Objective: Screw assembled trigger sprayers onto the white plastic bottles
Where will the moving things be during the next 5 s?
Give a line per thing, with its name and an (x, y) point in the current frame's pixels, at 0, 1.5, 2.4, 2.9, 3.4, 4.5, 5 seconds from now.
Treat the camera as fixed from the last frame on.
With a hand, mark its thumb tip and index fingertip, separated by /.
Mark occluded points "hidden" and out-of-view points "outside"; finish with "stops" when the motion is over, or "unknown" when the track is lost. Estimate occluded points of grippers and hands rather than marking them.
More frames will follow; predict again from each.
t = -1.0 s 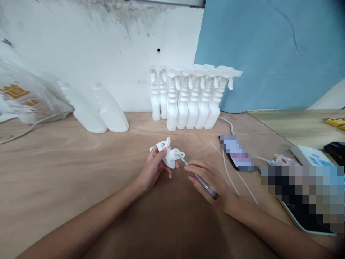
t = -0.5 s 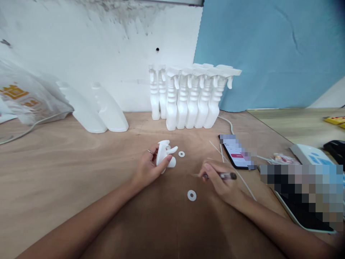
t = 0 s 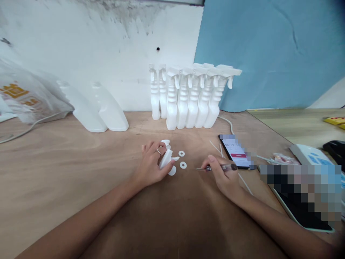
screwdriver: (218, 168) (210, 165) (200, 156) (194, 150) (208, 148) (237, 142) (229, 149)
white trigger sprayer head: (167, 161) (162, 168) stops
white trigger sprayer head: (153, 72) (153, 72) (211, 142) (211, 145) (209, 144) (238, 128) (215, 134)
white plastic bottle: (155, 102) (155, 98) (176, 201) (171, 208) (166, 209) (96, 143) (72, 121)
left hand: (173, 160)/(170, 155) (159, 110)/(150, 101) (168, 183)/(173, 172) (172, 196)/(174, 181) (167, 192)/(173, 182) unknown
right hand: (208, 157)/(204, 172) (200, 159)/(196, 162) (211, 154)/(202, 147) (209, 156)/(199, 153) (208, 157)/(200, 141) (241, 131)/(238, 125) (218, 139)/(221, 143)

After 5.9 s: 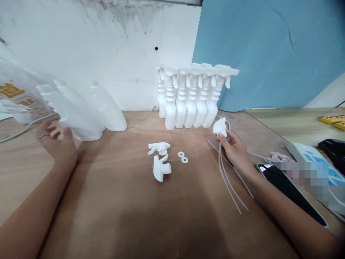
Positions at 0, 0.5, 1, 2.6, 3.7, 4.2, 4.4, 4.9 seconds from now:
screwdriver: (224, 144) (223, 141) hidden (258, 223) (203, 188) (199, 176) (197, 171) (192, 174)
white trigger sprayer head: (161, 168) (161, 169) (155, 161) stops
white trigger sprayer head: (220, 127) (216, 129) (194, 147) (163, 170) (162, 173) (159, 179) (162, 181) (163, 181)
translucent dip tube: (225, 181) (225, 182) (236, 203) stops
left hand: (71, 129)/(52, 123) (155, 161)/(150, 142) (157, 166)/(160, 146) (159, 167)/(162, 159) (166, 165)/(163, 161) (162, 166)/(163, 168) (164, 166)/(166, 175) (164, 164)/(167, 174)
right hand: (219, 133)/(218, 131) (215, 138)/(215, 130) (197, 157)/(195, 148) (238, 228)/(239, 227) (193, 188)/(184, 182) (195, 177)/(186, 176) (196, 169)/(188, 172) (197, 168)/(188, 174)

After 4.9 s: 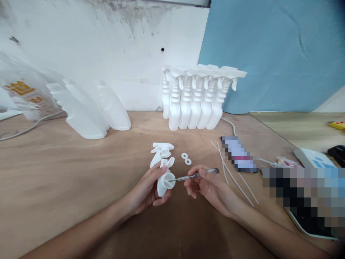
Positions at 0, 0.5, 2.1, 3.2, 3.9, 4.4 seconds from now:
screwdriver: (195, 176) (217, 157) (222, 161) (199, 152) (222, 154) hidden
white trigger sprayer head: (165, 181) (136, 154) hidden (145, 162) stops
white trigger sprayer head: (177, 75) (177, 75) (181, 77) (213, 143) stops
white plastic bottle: (174, 112) (174, 112) (167, 147) (187, 206) stops
white ring washer: (169, 181) (187, 157) (187, 154) stops
left hand: (167, 165)/(170, 175) (143, 148)/(140, 147) (147, 141)/(157, 134) (184, 191)/(184, 179) (183, 193)/(183, 179) (183, 194)/(182, 177)
right hand: (200, 170)/(192, 176) (214, 153)/(208, 157) (213, 157)/(206, 154) (213, 149)/(200, 150) (212, 151)/(205, 151) (213, 154)/(205, 151)

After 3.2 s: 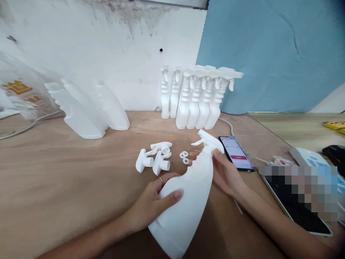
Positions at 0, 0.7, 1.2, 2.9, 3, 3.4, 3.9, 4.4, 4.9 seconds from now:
screwdriver: (197, 151) (219, 153) hidden hidden (230, 150) (228, 151) (226, 149) (220, 162) (209, 181)
white trigger sprayer head: (210, 142) (211, 143) (212, 143) hidden (216, 136) (215, 138) (215, 137) (201, 149) (168, 178)
white plastic bottle: (184, 205) (184, 205) (184, 205) (106, 118) (107, 115) stops
translucent dip tube: hidden hidden hidden hidden (245, 199) (247, 201) (239, 193) stops
left hand: (181, 190)/(182, 178) (181, 192)/(181, 179) (181, 193)/(180, 176) (103, 126)/(91, 114) (104, 127)/(83, 114) (114, 139)/(112, 139) (118, 141)/(117, 138) (158, 179)/(163, 174) (166, 172)/(167, 167)

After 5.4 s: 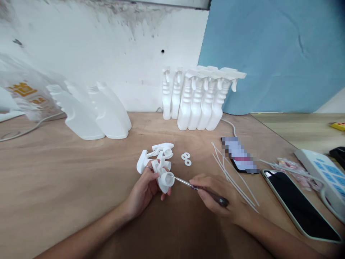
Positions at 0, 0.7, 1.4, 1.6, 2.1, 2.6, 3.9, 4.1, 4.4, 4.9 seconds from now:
screwdriver: (204, 191) (200, 193) (194, 191) (196, 190) (211, 182) (204, 169) (206, 168) (206, 167) (206, 166) (222, 161)
white trigger sprayer head: (164, 178) (163, 192) (159, 182) (160, 181) (156, 175) (166, 190) stops
white trigger sprayer head: (167, 73) (167, 73) (167, 73) (167, 73) (167, 73) (167, 73) (166, 73) (166, 72) (142, 72) (198, 127)
white plastic bottle: (167, 103) (167, 103) (167, 103) (167, 103) (167, 103) (167, 103) (166, 99) (164, 98) (152, 109) (159, 183)
white ring washer: hidden hidden (160, 179) (161, 178) (187, 154) stops
left hand: (162, 172)/(163, 168) (170, 181)/(168, 179) (163, 167)/(167, 171) (162, 165)/(168, 170) (163, 177)/(160, 159) (171, 196)/(175, 164) (172, 121)/(171, 109) (172, 118)/(169, 108) (153, 123)/(151, 115) (136, 175)/(146, 165)
right hand: (201, 191)/(192, 186) (197, 184)/(191, 194) (198, 196)/(184, 192) (197, 194)/(185, 191) (203, 180)/(194, 175) (198, 169)/(194, 168) (199, 166)/(194, 165) (199, 165)/(195, 164) (199, 163)/(194, 158) (213, 156)/(204, 151)

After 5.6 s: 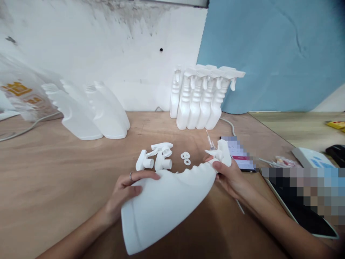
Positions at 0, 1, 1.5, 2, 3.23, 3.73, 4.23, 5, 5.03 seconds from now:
screwdriver: (211, 142) (227, 149) (236, 152) (227, 149) (219, 152) (220, 150) (228, 147) (201, 166) (198, 169)
white trigger sprayer head: (162, 161) (162, 161) (162, 161) (162, 161) (162, 161) (162, 161) (164, 161) (162, 147) (162, 147)
white trigger sprayer head: (143, 160) (143, 160) (143, 160) (143, 160) (143, 160) (143, 160) (144, 154) stops
white trigger sprayer head: (165, 188) (165, 188) (165, 188) (165, 188) (165, 188) (165, 188) (163, 183) (154, 163) (154, 163)
white trigger sprayer head: (222, 153) (224, 152) (241, 139) (227, 137) (219, 141) (224, 136) (216, 140) (184, 173) (181, 176)
white plastic bottle: (164, 205) (166, 200) (92, 152) (59, 130) (73, 122) stops
translucent dip tube: hidden hidden (204, 169) (229, 198) (229, 202) (227, 198) (241, 187) (249, 193) (249, 193)
left hand: (143, 188)/(156, 181) (143, 181)/(157, 165) unknown
right hand: (211, 163)/(209, 162) (217, 162)/(209, 156) (244, 139)/(233, 137) (232, 141)/(222, 143) (222, 146)/(215, 145) (224, 141)/(220, 146) (215, 147)/(214, 149) (188, 186)/(185, 172) (185, 190)/(182, 175)

